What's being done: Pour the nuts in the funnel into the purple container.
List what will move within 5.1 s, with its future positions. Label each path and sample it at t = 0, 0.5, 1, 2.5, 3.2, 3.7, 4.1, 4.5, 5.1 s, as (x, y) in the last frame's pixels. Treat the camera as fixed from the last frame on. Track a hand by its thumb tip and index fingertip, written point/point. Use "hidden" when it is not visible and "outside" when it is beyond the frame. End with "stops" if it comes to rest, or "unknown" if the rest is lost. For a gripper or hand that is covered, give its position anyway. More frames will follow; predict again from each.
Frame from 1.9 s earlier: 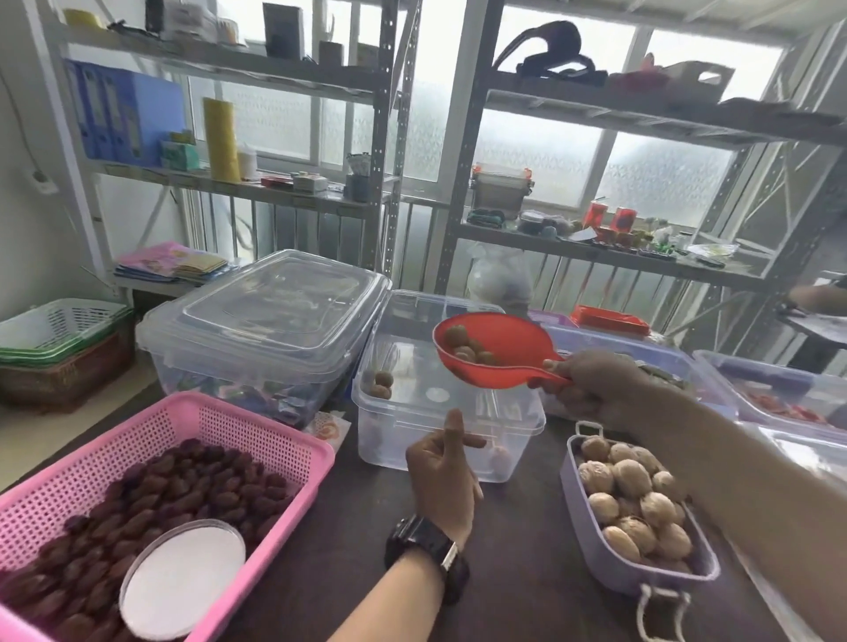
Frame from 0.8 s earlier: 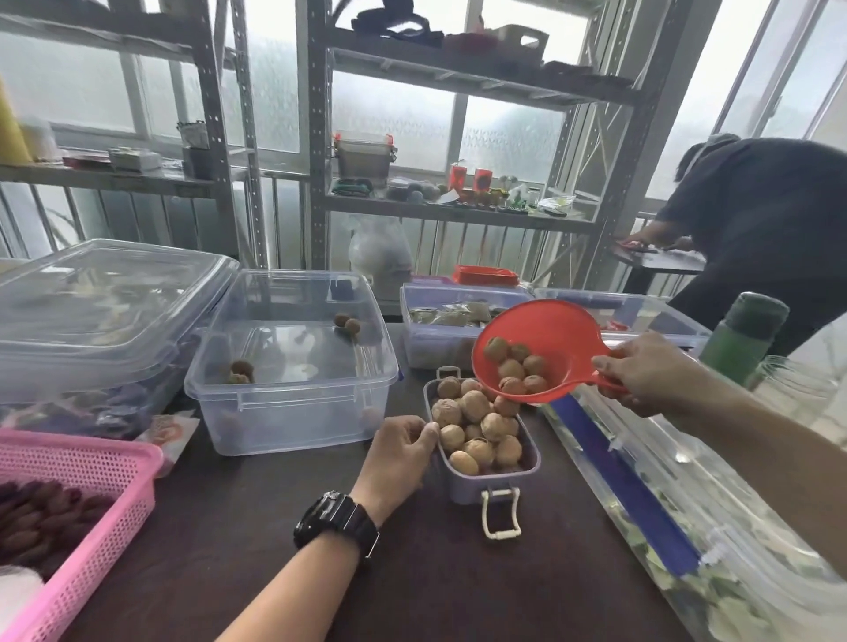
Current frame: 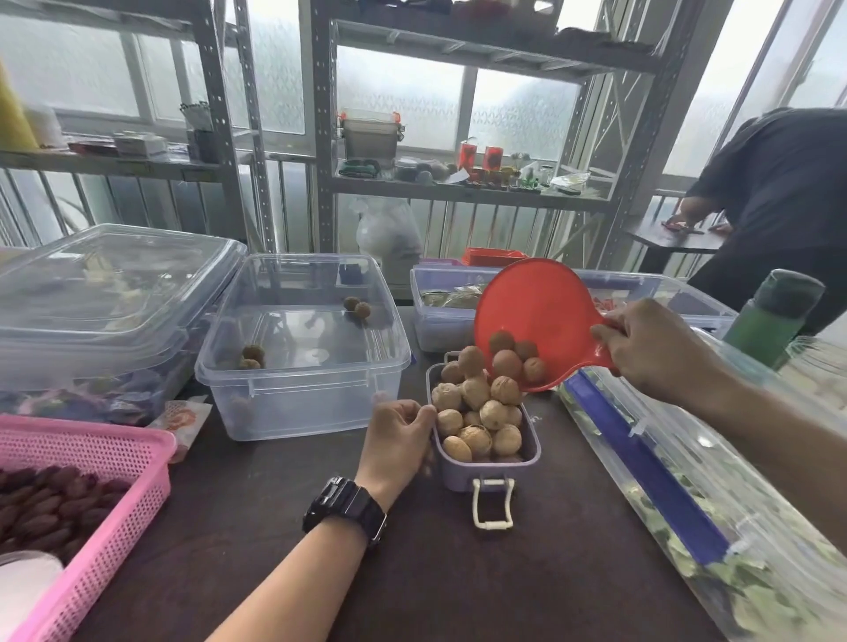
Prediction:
red funnel with handle: (540, 324) (542, 325) (540, 316) (562, 327) (614, 321) (658, 378) (660, 378) (673, 379) (616, 390)
small purple container with white handles: (483, 430) (483, 431) (482, 430) (483, 429) (493, 437) (495, 450) (497, 452) (498, 453) (483, 475)
scoopful of walnuts: (511, 360) (516, 359) (515, 352) (528, 356) (568, 354) (599, 411) (602, 408) (610, 410) (573, 419)
left hand: (429, 408)/(430, 436) (423, 405)/(430, 438) (426, 409)/(428, 438) (426, 407)/(427, 438) (444, 423)/(454, 453) (471, 456)/(496, 485) (395, 420)/(409, 438) (419, 419)/(416, 423) (392, 464)/(405, 470)
right hand: (588, 325)/(605, 360) (592, 325)/(608, 360) (591, 314)/(602, 347) (613, 331)/(613, 353) (676, 327)/(674, 352) (733, 385)/(739, 422) (739, 385)/(749, 427) (752, 387)/(755, 426) (676, 391)/(696, 428)

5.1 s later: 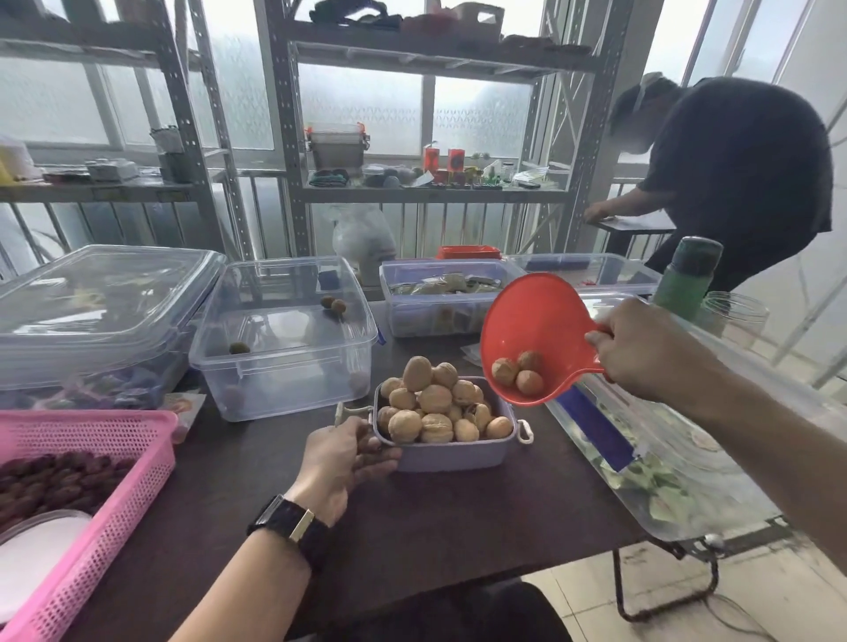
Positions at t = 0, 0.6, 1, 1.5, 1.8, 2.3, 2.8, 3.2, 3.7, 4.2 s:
red funnel with handle: (540, 339) (511, 337) (512, 336) (527, 332) (519, 327) (511, 330) (535, 319) (539, 323) (559, 323) (576, 314)
small purple container with white handles: (443, 425) (438, 426) (438, 425) (437, 425) (437, 426) (437, 426) (437, 426) (440, 420) (455, 427) (470, 422)
scoopful of walnuts: (517, 373) (491, 377) (496, 383) (506, 375) (502, 370) (484, 412) stops
left hand: (366, 424)/(377, 428) (357, 421)/(358, 428) (356, 422)/(356, 423) (355, 421)/(356, 425) (356, 421)/(356, 423) (355, 423)/(356, 426) (356, 423)/(357, 425) (359, 409)/(369, 413) (383, 388)/(395, 390) (408, 372)/(413, 386)
right hand: (585, 335)/(600, 360) (559, 339)/(565, 340) (560, 339)/(566, 346) (576, 333)/(584, 347) (567, 333)/(583, 346) (558, 341)/(569, 346) (590, 329)/(603, 356) (591, 345)/(602, 375) (610, 351)/(619, 382) (626, 344)/(636, 380)

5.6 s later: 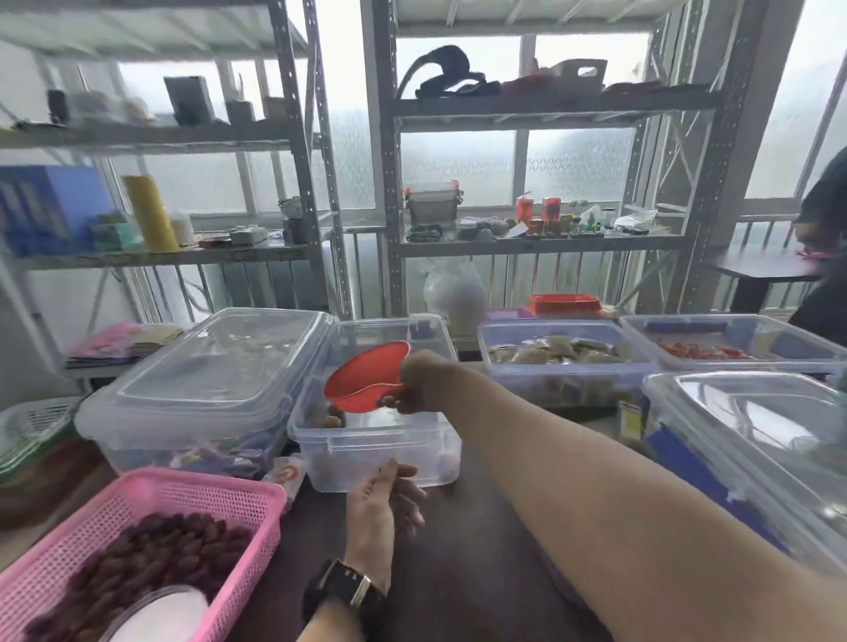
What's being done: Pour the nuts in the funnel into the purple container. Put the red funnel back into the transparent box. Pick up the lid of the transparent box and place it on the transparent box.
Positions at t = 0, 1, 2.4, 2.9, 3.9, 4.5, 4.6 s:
red funnel with handle: (369, 376) (388, 403) stops
transparent box lid: (222, 355) (222, 355) (222, 355) (222, 355) (216, 350) (353, 330) (375, 355)
left hand: (391, 458)/(416, 476) (386, 447)/(406, 486) (390, 450)/(410, 489) (232, 354)/(235, 356) (143, 357)/(106, 362) (299, 360)/(273, 368) (320, 380)/(283, 376)
right hand: (413, 377)/(399, 381) (626, 447)/(613, 433) (539, 379)/(565, 392) (363, 391)/(376, 395) (226, 365)/(288, 375) (407, 362)/(410, 366) (426, 378)/(430, 389)

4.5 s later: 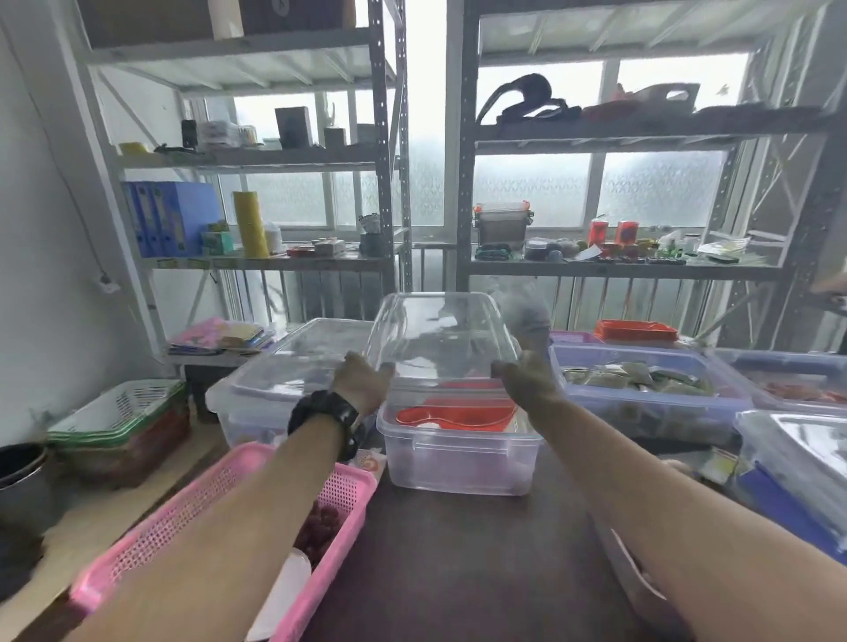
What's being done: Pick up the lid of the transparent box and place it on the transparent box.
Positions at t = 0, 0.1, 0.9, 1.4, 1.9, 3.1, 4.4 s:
transparent box lid: (439, 339) (459, 364) (478, 392) (479, 392) (481, 393) (481, 394) (494, 385)
left hand: (392, 362)/(366, 367) (408, 382)/(374, 376) (416, 404)/(404, 414) (420, 394)/(383, 397) (422, 397)/(380, 404) (421, 397)/(402, 399) (461, 410)/(461, 392)
right hand: (491, 373)/(492, 377) (507, 390)/(512, 401) (527, 405)/(539, 419) (530, 402)/(566, 394) (530, 398)/(543, 415) (536, 398)/(547, 410) (509, 416)/(536, 379)

